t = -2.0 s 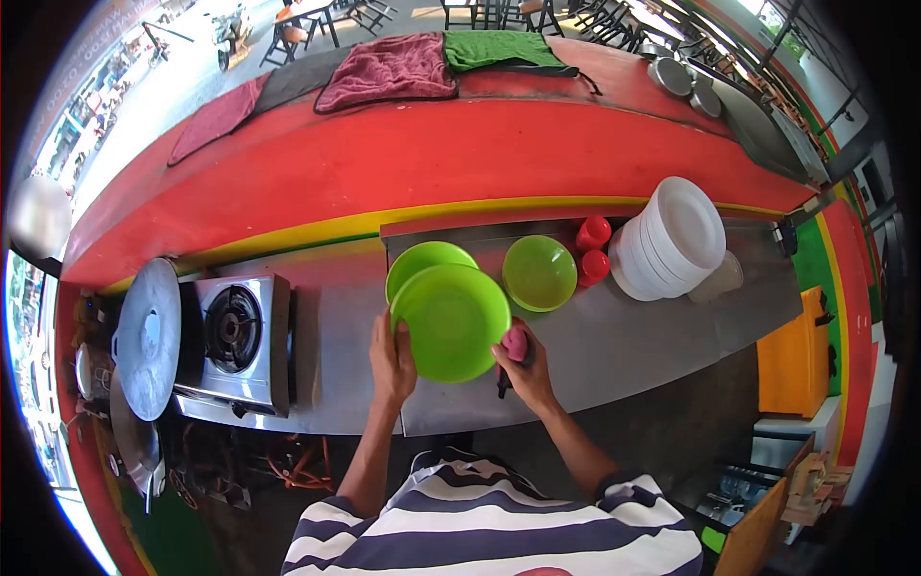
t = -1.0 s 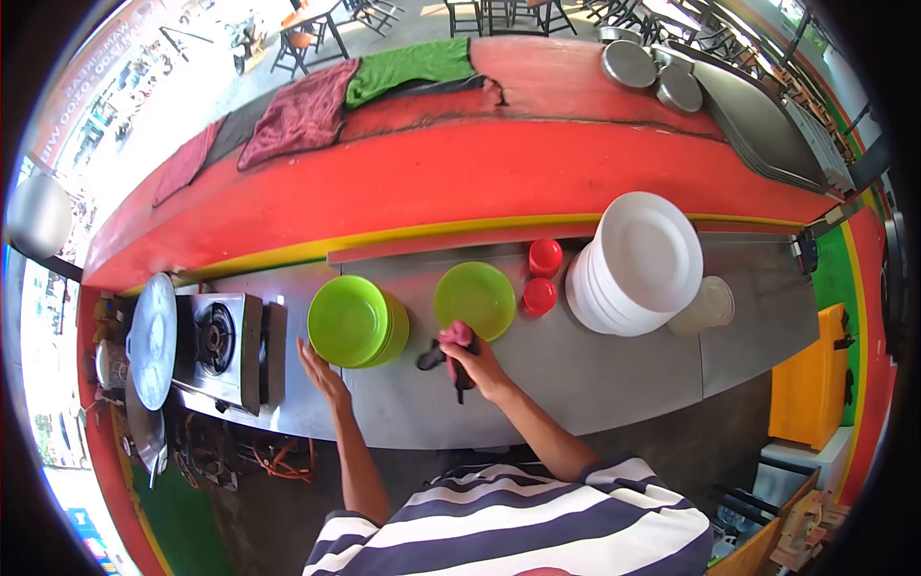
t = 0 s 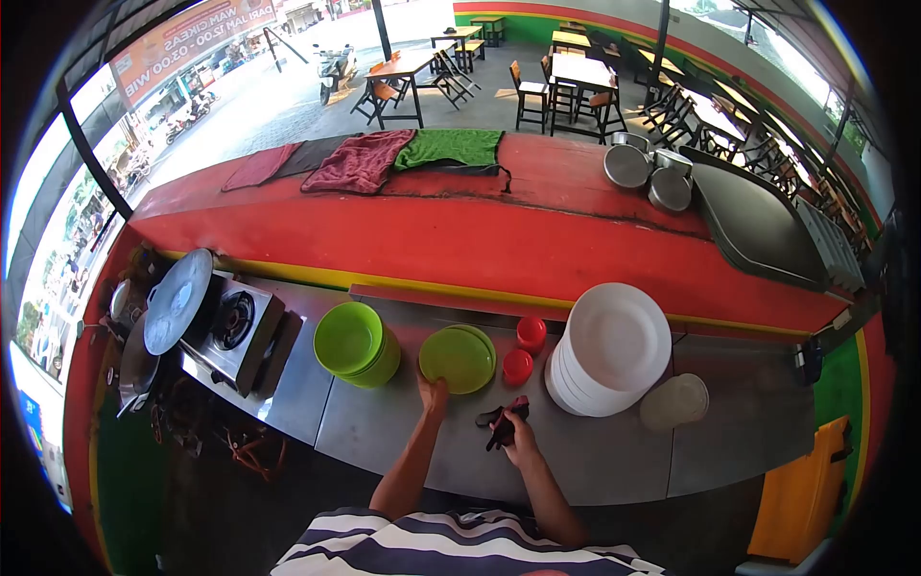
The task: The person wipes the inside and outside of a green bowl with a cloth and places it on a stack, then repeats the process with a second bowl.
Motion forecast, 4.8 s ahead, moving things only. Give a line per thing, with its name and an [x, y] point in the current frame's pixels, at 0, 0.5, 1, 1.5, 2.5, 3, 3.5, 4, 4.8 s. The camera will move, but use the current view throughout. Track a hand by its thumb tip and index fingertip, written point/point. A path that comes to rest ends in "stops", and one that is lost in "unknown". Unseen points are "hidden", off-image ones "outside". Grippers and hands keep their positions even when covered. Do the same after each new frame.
green plastic bowl: [455, 360] [454, 410] [458, 422] [449, 418] [454, 430] [462, 426] [460, 429] [453, 437] [443, 445]
pink and black cloth: [502, 423] [474, 410] [459, 445] [460, 450] [455, 467] [457, 461] [461, 461] [455, 482] [449, 469]
left hand: [439, 374]/[424, 355] [437, 396]/[438, 383] [444, 418]/[440, 398] [426, 408]/[424, 389] [431, 423]/[428, 402] [435, 418]/[434, 399] [444, 425]/[436, 400] [434, 441]/[432, 415] [423, 448]/[423, 411]
right hand: [507, 413]/[504, 413] [468, 419]/[482, 392] [447, 465]/[450, 425] [466, 459]/[461, 429] [451, 504]/[449, 447] [458, 485]/[445, 449] [467, 481]/[456, 461] [454, 496]/[447, 468] [457, 495]/[442, 475]

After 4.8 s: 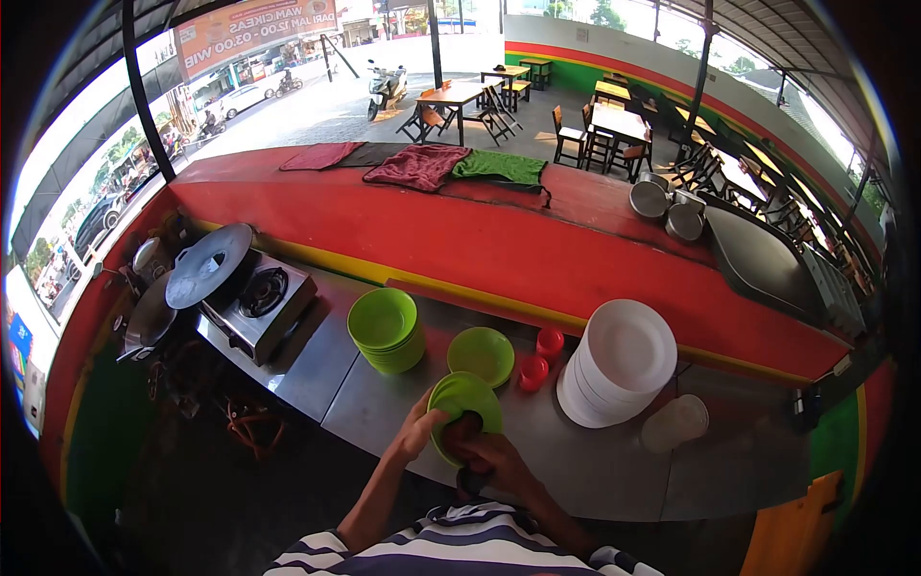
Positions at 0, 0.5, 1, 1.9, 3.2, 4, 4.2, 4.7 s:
green plastic bowl: [465, 413] [470, 413] [470, 422] [429, 442] [296, 485] [271, 481] [262, 480] [270, 480]
pink and black cloth: [465, 441] [466, 450] [464, 464] [416, 466] [294, 509] [279, 503] stops
left hand: [445, 415]/[448, 385] [450, 416]/[449, 383] [442, 408]/[448, 389] [403, 434]/[413, 418] [276, 488]/[278, 452] [248, 475]/[257, 454] [238, 472]/[251, 449] [248, 475]/[257, 454]
right hand: [467, 470]/[459, 444] [467, 473]/[463, 442] [471, 514]/[466, 438] [410, 493]/[405, 463] [292, 526]/[282, 503] [287, 530]/[270, 508] stops

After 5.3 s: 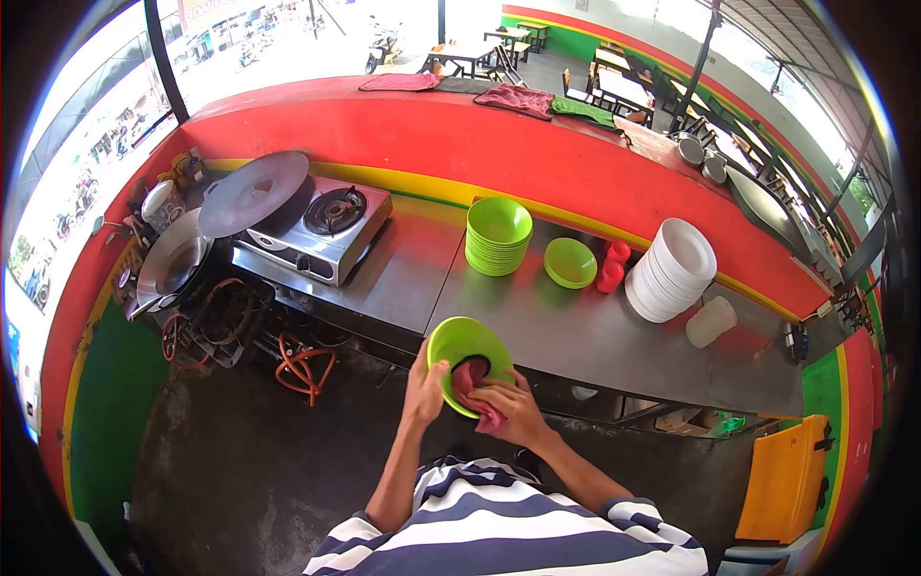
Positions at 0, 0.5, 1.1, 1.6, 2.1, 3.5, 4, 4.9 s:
green plastic bowl: [471, 364] [481, 365] [463, 383] [477, 431] [487, 349] [535, 259] [517, 245] [496, 227]
pink and black cloth: [476, 390] [509, 401] [519, 375] [468, 389] [529, 351] [557, 308] [531, 283] [527, 250]
left hand: [444, 361]/[446, 333] [437, 357]/[449, 354] [410, 356]/[438, 358] [459, 372]/[474, 381] [437, 326]/[462, 329] [499, 198]/[498, 223] [481, 178]/[480, 203] [472, 208]/[477, 196]
right hand: [478, 426]/[473, 396] [490, 409]/[494, 384] [509, 378]/[508, 352] [460, 417]/[456, 370] [515, 375]/[533, 341] [567, 276]/[553, 270] [542, 254]/[526, 252] [541, 237]/[529, 233]

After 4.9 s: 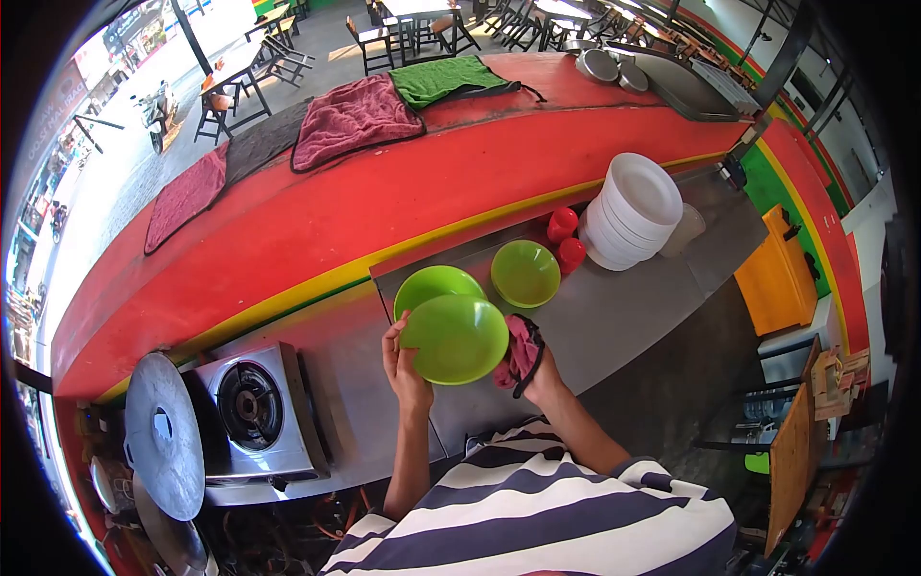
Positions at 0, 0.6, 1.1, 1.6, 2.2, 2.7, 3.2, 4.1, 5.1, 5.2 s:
green plastic bowl: [453, 340] [441, 316] stops
green plastic bowl: [525, 274] [525, 274] [525, 274] [525, 274] [520, 281] [562, 271] [596, 295] [574, 455] [645, 494] [652, 499]
pink and black cloth: [518, 354] [506, 354] [549, 341] [576, 300] [598, 287] [598, 278] [591, 338] [568, 468] [648, 515] [659, 516]
left hand: [412, 343]/[403, 320] [417, 344]/[399, 308] [416, 347]/[394, 337] [542, 291]/[518, 279] [512, 296]/[492, 289] [545, 266]/[527, 260] [580, 304]/[560, 294] [560, 485]/[541, 466] [639, 517]/[625, 502] [645, 523]/[628, 510]
right hand: [522, 325]/[504, 327] [522, 329]/[506, 325] [564, 319]/[551, 317] [587, 279]/[574, 276] [603, 268]/[593, 271] [605, 276]/[597, 265] [592, 347]/[589, 322] [555, 485]/[547, 468] [639, 526]/[637, 514] [650, 528]/[648, 519]

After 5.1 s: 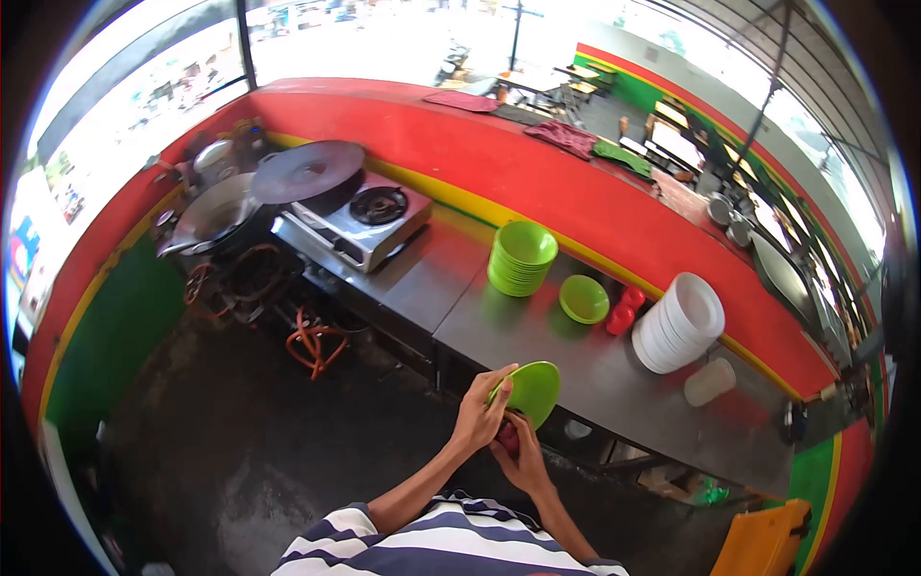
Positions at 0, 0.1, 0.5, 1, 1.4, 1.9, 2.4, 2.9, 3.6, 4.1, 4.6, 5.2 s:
green plastic bowl: [528, 395] [528, 408] [556, 525] [526, 566] [534, 555] [522, 573] [534, 562] outside [511, 566] [530, 574] [535, 547] [540, 572]
pink and black cloth: [508, 435] [513, 452] [536, 556] [524, 563] [529, 557] [528, 558] [518, 574] [538, 572] outside [550, 569] outside outside
left hand: [510, 382]/[514, 366] [508, 394]/[509, 376] [535, 517]/[537, 500] [514, 555]/[512, 533] [516, 545]/[517, 522] [509, 569]/[503, 543] [514, 558]/[513, 531] outside/[514, 557] [482, 560]/[481, 537] [507, 565]/[503, 545] [502, 542]/[504, 519] [529, 573]/[516, 548]
right hand: [491, 442]/[505, 413] [493, 465]/[506, 427] [522, 566]/[528, 537] [532, 560]/[526, 548] [507, 557]/[526, 533] [531, 559]/[549, 541] outside/[507, 559] [541, 572]/[545, 558] outside outside/[558, 559] outside/[534, 575] outside

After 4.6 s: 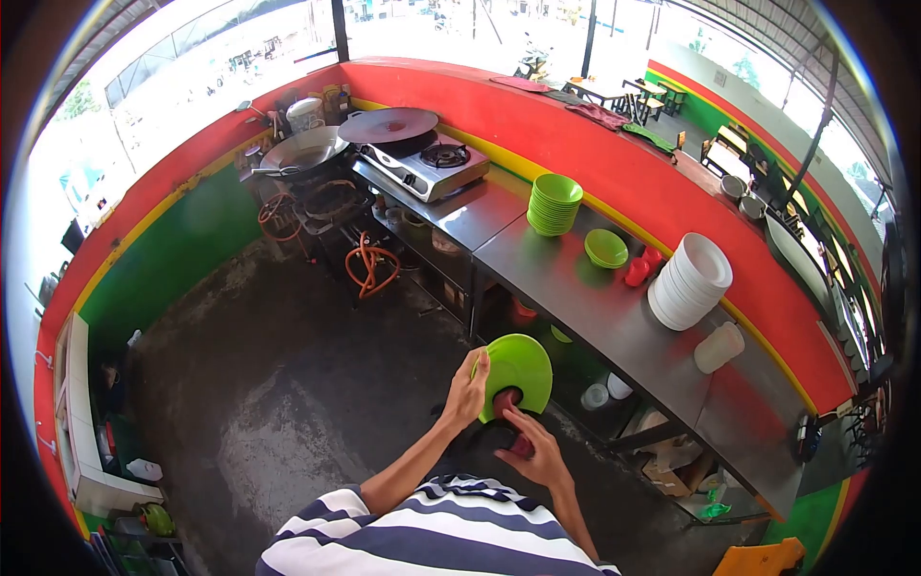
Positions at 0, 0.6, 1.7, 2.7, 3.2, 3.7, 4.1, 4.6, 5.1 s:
green plastic bowl: [514, 377] [515, 418] [525, 476] [564, 431] [564, 476] [582, 442] [544, 449] [480, 412] [426, 245]
pink and black cloth: [511, 419] [514, 458] [560, 452] [570, 448] [607, 453] [554, 483] [589, 448] [505, 384] [461, 236]
left hand: [485, 355]/[493, 350] [504, 412]/[498, 390] [543, 433]/[530, 450] [555, 424]/[553, 436] [566, 455]/[548, 468] [540, 430]/[544, 453] [538, 413]/[541, 430] [488, 367]/[491, 387] [392, 231]/[412, 236]
right hand: [498, 453]/[508, 411] [505, 471]/[513, 450] [557, 454]/[568, 428] [557, 456]/[582, 434] [618, 447]/[613, 432] [612, 450]/[598, 436] [597, 442]/[580, 433] [504, 382]/[498, 362] [460, 235]/[462, 225]

